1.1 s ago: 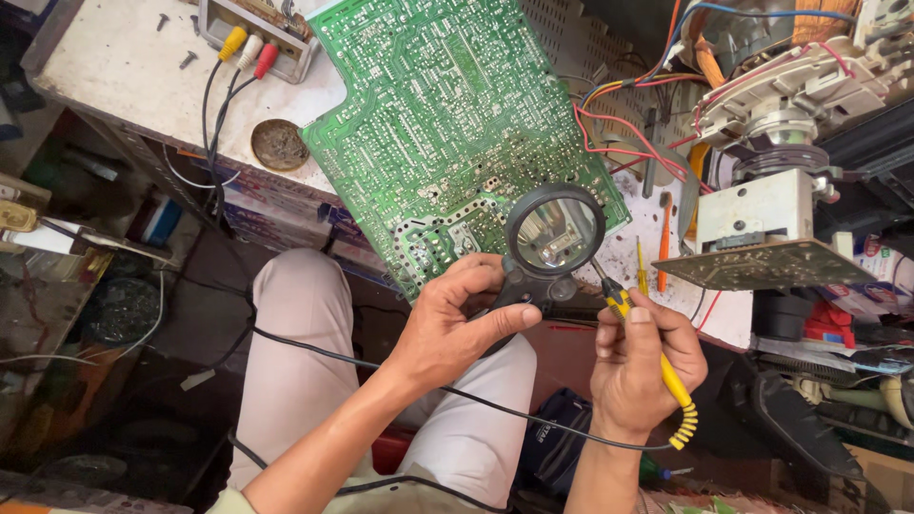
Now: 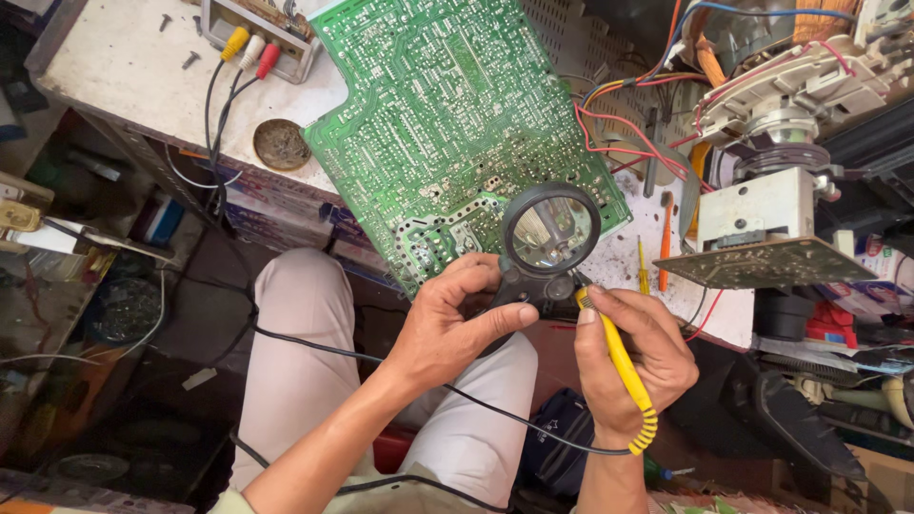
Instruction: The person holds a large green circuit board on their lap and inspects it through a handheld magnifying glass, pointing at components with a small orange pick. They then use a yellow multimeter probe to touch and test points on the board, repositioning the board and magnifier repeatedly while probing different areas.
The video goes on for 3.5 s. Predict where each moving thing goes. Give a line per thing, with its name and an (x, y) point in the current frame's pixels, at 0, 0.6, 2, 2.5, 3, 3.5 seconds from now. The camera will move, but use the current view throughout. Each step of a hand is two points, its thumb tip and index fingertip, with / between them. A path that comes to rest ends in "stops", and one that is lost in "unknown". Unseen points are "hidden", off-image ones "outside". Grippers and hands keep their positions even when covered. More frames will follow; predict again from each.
black magnifying glass: (543, 254) (542, 253) (544, 254) (531, 250) (489, 250) (455, 248)
yellow-handled soldering iron: (601, 326) (615, 307) (659, 238) (690, 319) (702, 382) (696, 418)
left hand: (528, 317)/(513, 303) (528, 317)/(515, 301) (528, 316)/(512, 300) (517, 311)/(506, 298) (485, 312)/(486, 288) (457, 308)/(463, 280)
right hand: (590, 308)/(599, 288) (606, 294)/(613, 274) (661, 243)/(667, 223) (709, 322)/(699, 299) (712, 376)/(708, 378) (711, 405)/(704, 420)

